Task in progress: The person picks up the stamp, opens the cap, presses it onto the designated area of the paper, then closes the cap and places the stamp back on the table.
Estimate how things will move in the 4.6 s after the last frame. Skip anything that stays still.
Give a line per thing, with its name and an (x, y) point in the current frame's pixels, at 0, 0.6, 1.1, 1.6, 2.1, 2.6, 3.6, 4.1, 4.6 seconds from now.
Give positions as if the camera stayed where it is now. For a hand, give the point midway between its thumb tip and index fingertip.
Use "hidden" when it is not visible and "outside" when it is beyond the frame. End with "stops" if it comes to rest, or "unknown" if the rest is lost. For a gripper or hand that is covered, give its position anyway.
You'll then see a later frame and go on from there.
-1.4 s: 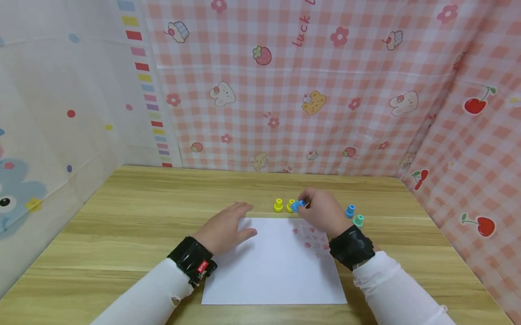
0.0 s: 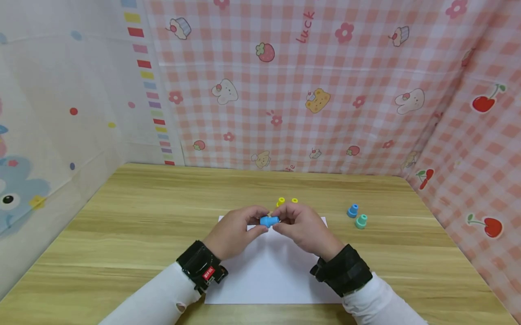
blue stamp: (271, 220) (272, 221) (272, 221) (272, 222) (272, 223) (273, 223) (272, 223) (283, 216) (299, 225)
blue stamp cap: (263, 221) (263, 222) (264, 222) (264, 223) (264, 223) (265, 223) (264, 223) (259, 218) (256, 213)
left hand: (269, 219) (268, 221) (268, 221) (267, 222) (267, 222) (267, 223) (267, 222) (262, 217) (258, 213)
right hand: (270, 220) (268, 222) (268, 222) (268, 223) (269, 223) (269, 224) (269, 223) (281, 216) (295, 222)

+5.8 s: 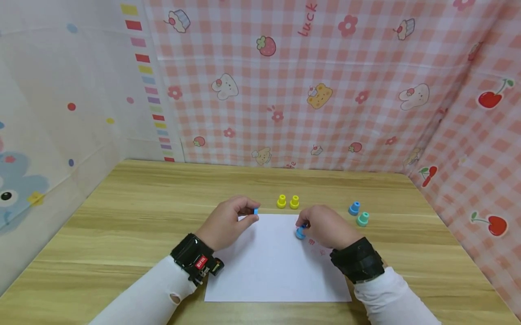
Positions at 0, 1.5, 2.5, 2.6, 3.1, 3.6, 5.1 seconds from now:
blue stamp: (300, 232) (301, 234) (289, 214) (286, 215) (278, 220) (277, 222) (275, 223)
blue stamp cap: (256, 211) (257, 213) (262, 215) (263, 216) (267, 220) (269, 221) (269, 224)
left hand: (259, 211) (260, 212) (265, 214) (266, 215) stops
right hand: (296, 230) (296, 231) (290, 214) (287, 215) (280, 220) stops

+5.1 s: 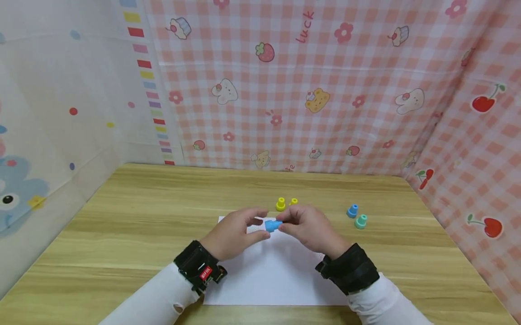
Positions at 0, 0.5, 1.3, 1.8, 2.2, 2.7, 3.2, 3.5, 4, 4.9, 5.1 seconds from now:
blue stamp: (274, 225) (319, 204) (337, 202) (341, 202) (344, 201) stops
blue stamp cap: (268, 226) (317, 207) (335, 205) (339, 205) (342, 204) stops
yellow stamp: (294, 201) (294, 201) (294, 201) (294, 201) (294, 201) (294, 201) (295, 205) (293, 202) (289, 202) (283, 215) (279, 217)
yellow stamp cap: (293, 209) (293, 209) (293, 209) (293, 209) (293, 209) (293, 209) (293, 209) (292, 206) (284, 205) (276, 216) (273, 219)
left hand: (268, 219) (248, 215) unknown
right hand: (276, 222) (315, 200) (332, 195) (338, 194) (334, 189) (290, 198) (290, 199) (290, 196) (287, 201) (282, 213) (277, 216)

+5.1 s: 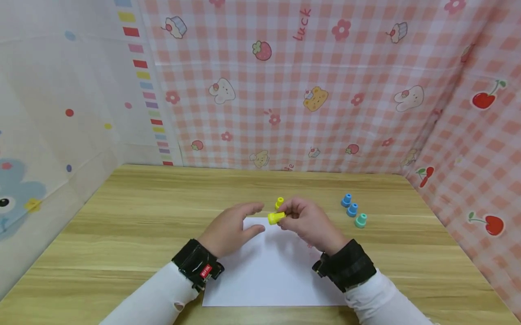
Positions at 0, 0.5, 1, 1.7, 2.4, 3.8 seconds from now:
yellow stamp: (277, 218) (271, 218) (271, 218) (270, 220) (279, 215) (300, 242)
yellow stamp cap: (271, 219) (265, 219) (264, 219) (263, 220) (259, 216) (256, 214)
right hand: (276, 216) (271, 219) (269, 219) (268, 221) (276, 214) (297, 240)

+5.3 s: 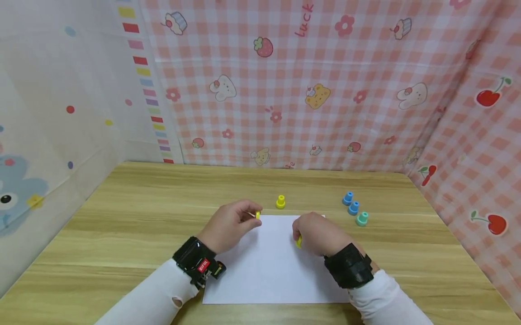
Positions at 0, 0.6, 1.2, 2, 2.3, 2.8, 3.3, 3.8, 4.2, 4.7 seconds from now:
yellow stamp: (299, 241) (303, 221) (285, 217) (276, 221) (277, 222) (275, 222) (274, 222) (272, 223) (275, 219) (319, 197)
yellow stamp cap: (258, 215) (258, 215) (264, 216) (268, 221) (268, 222) (267, 222) (267, 222) (265, 223) (268, 220) (315, 200)
left hand: (261, 215) (261, 215) (266, 216) (270, 220) (270, 220) (269, 221) (269, 221) (269, 222) (266, 215) (249, 215)
right hand: (298, 239) (299, 223) (283, 217) (275, 222) (274, 223) (272, 223) (271, 224) (270, 224) (273, 219) (315, 195)

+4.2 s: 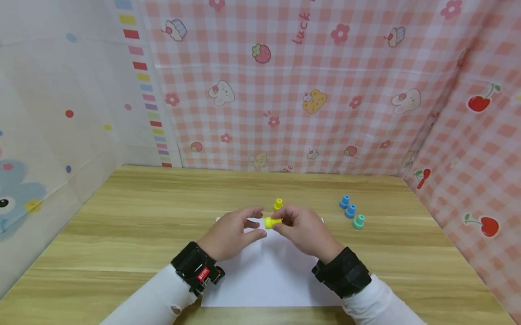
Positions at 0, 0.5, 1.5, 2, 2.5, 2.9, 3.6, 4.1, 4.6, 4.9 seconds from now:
yellow stamp: (273, 222) (316, 200) (329, 200) stops
yellow stamp cap: (266, 223) (312, 203) (327, 203) stops
yellow stamp: (278, 204) (278, 204) (278, 204) (278, 204) (278, 204) (278, 205) (276, 204) (271, 202) (267, 210) (264, 215)
left hand: (265, 218) (247, 218) (241, 219) (243, 219) (244, 216) unknown
right hand: (271, 222) (312, 198) (325, 194) (310, 191) (275, 198) (274, 200) (274, 199) (269, 200) (268, 209) (267, 214)

